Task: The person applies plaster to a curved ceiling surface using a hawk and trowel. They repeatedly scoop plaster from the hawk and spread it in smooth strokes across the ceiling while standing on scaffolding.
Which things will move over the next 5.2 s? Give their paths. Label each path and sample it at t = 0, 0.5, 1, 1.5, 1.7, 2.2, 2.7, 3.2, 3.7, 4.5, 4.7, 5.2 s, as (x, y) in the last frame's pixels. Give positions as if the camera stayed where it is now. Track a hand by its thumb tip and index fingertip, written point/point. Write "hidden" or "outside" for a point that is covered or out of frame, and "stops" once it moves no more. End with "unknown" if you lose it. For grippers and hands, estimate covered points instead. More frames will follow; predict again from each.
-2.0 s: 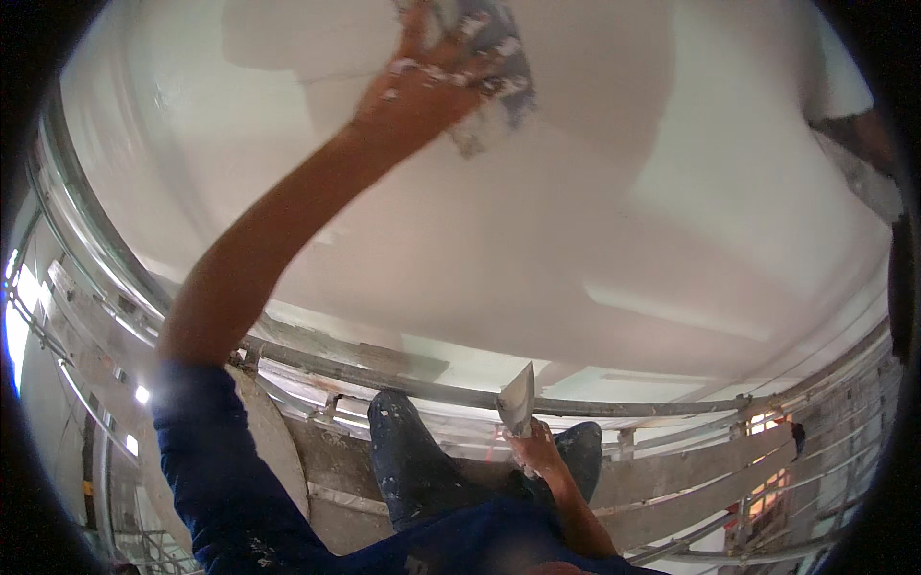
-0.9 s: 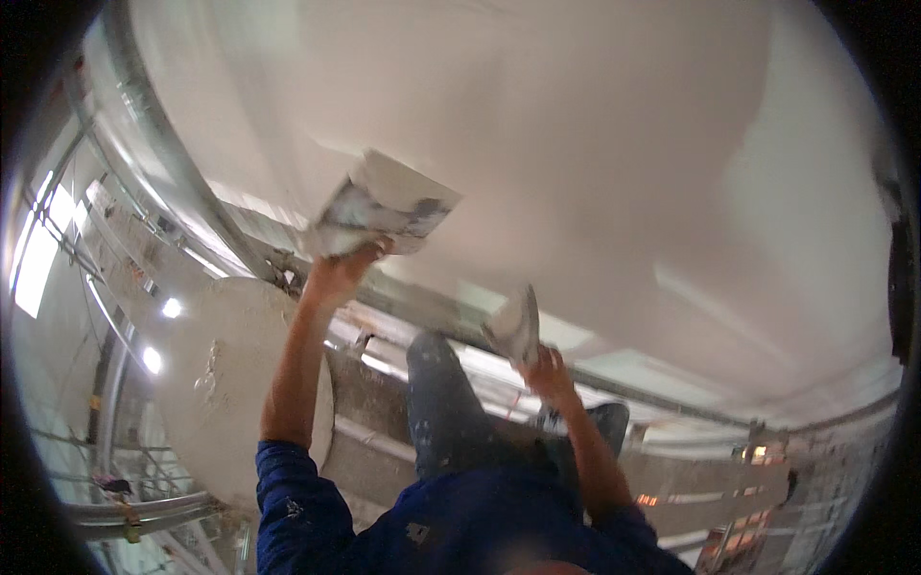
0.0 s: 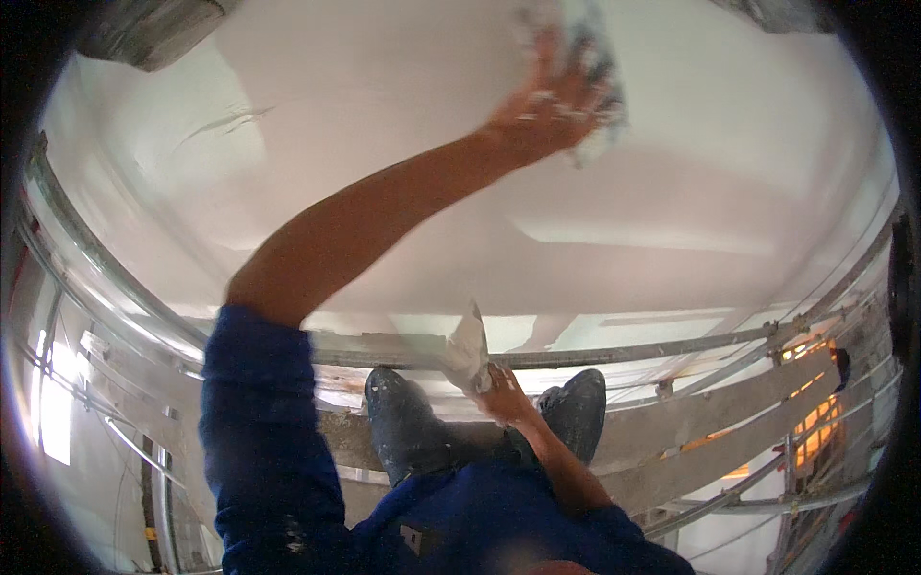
rectangular plastering trowel: (578, 75) (390, 59) (191, 188) (272, 270) (322, 311) (391, 340) (596, 91) (393, 90) (206, 206) (356, 370) (332, 345) (573, 81)
wide putty knife: (469, 352) (480, 350) (475, 362) (449, 339) (423, 321) (433, 349) (497, 348) (500, 351) (483, 353) (415, 333) (406, 346) (483, 352)
left hand: (580, 117)/(614, 100) (404, 91)/(421, 60) (191, 206)/(187, 187) (282, 289)/(280, 279) (337, 344)/(333, 340) (382, 361)/(392, 338) (587, 120)/(620, 105) (402, 126)/(424, 100) (204, 227)/(200, 211) (355, 383)/(369, 366) (330, 366)/(337, 338) (570, 116)/(607, 107)
right hand: (476, 399)/(461, 385) (474, 398)/(468, 389) (485, 406)/(474, 395) (453, 374)/(447, 364) (421, 358)/(417, 347) (444, 394)/(436, 378) (488, 396)/(480, 381) (491, 401)/(485, 391) (484, 403)/(473, 388) (421, 382)/(407, 372) (418, 390)/(413, 376) (480, 404)/(469, 388)

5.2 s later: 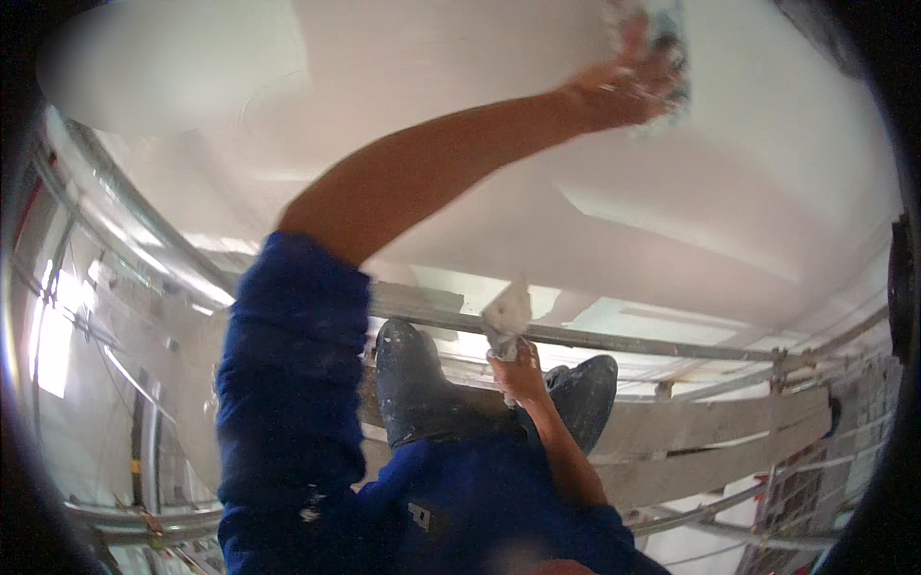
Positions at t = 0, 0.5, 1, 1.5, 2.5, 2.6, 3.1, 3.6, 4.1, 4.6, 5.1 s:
rectangular plastering trowel: (651, 60) (387, 77) (254, 181) (353, 284) outside (594, 57) (442, 227) (441, 213) (679, 38) (313, 97) (249, 196)
wide putty knife: (507, 318) (509, 326) (508, 320) (431, 298) (536, 325) (531, 325) (528, 322) (515, 315) (531, 329) (516, 332) (504, 324)
left hand: (642, 94)/(681, 94) (380, 103)/(399, 83) (258, 194)/(262, 174) (354, 310)/(354, 304) (632, 14)/(661, 6) (606, 94)/(627, 84) (458, 265)/(462, 247) (441, 240)/(473, 211) (670, 53)/(696, 39) (312, 126)/(331, 111) (249, 210)/(253, 193)
right hand: (495, 371)/(486, 353) (493, 380)/(488, 363) (497, 370)/(492, 358) (434, 333)/(430, 320) (516, 370)/(516, 355) (517, 373)/(516, 358) (518, 356)/(518, 343) (502, 358)/(501, 342) (511, 379)/(510, 358) (503, 375)/(504, 365) (497, 377)/(489, 360)

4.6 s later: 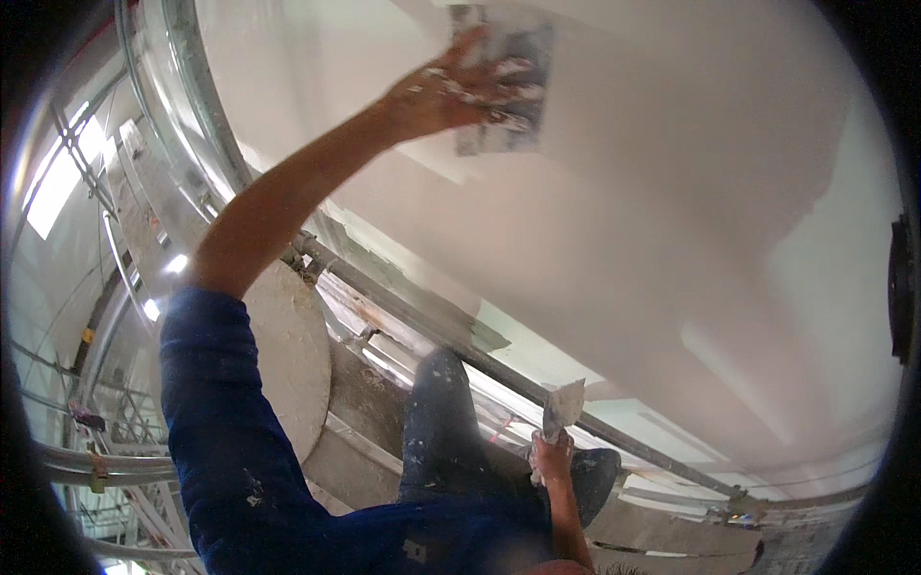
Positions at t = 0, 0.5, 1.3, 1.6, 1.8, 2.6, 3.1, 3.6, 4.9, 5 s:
rectangular plastering trowel: (501, 82) (334, 145) (428, 366) (420, 414) (374, 420) (199, 375) (251, 415) (280, 438) (254, 439) (257, 437)
wide putty knife: (563, 408) (552, 395) (484, 350) (475, 332) (413, 409) (412, 409) (309, 399) (330, 415) (401, 227) (400, 230)
left hand: (480, 115)/(516, 113) (328, 162)/(342, 144) (422, 376)/(426, 366) (380, 408)/(396, 401) (339, 427)/(353, 418) (211, 398)/(204, 388) (274, 456)/(266, 435) (248, 445)/(256, 433) (264, 446)/(256, 447) (256, 442)/(255, 443)
right hand: (534, 444)/(539, 435) (525, 442)/(525, 424) (477, 392)/(481, 377) (480, 392)/(480, 373) (434, 420)/(420, 400) (428, 439)/(429, 416) (354, 423)/(356, 407) (372, 416)/(361, 403) (438, 242)/(441, 227) (439, 251)/(445, 236)

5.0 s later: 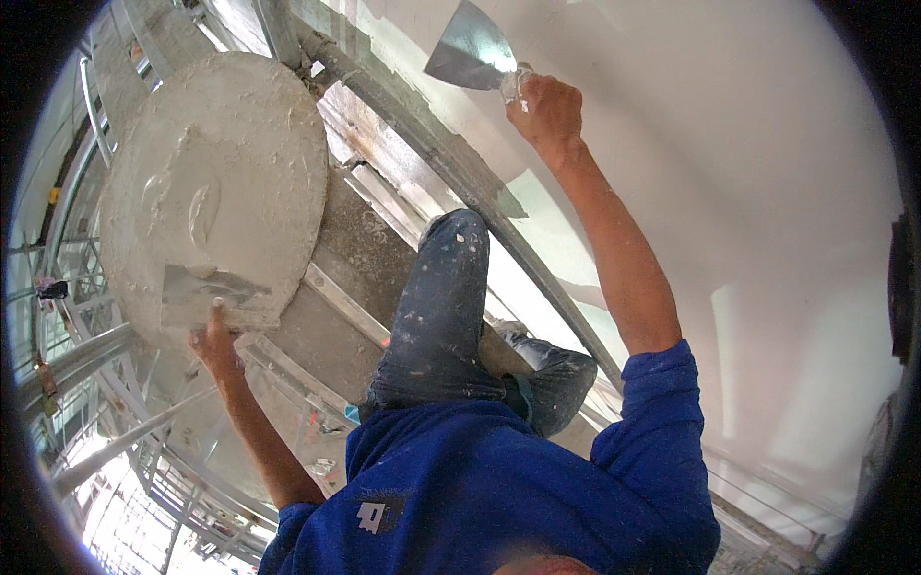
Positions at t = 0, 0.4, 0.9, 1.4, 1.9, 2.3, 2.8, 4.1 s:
rectangular plastering trowel: (217, 298) (233, 301) (183, 254) (222, 278) (219, 261) (151, 271) (194, 339) (358, 66)
wide putty knife: (473, 55) (494, 47) (475, 186) (479, 281) (465, 290) (357, 239) (246, 232) (560, 281)
left hand: (216, 306)/(214, 304) (215, 309)/(223, 301) (190, 291)/(182, 271) (213, 282)/(216, 256) (211, 280)/(211, 263) (151, 301)/(151, 284) (212, 356)/(203, 323) (362, 74)/(360, 71)
right hand: (518, 96)/(530, 82) (538, 74)/(547, 46) (478, 226)/(489, 207) (474, 325)/(493, 303) (465, 327)/(466, 312) (390, 272)/(398, 257) (295, 276)/(307, 222) (547, 309)/(561, 299)

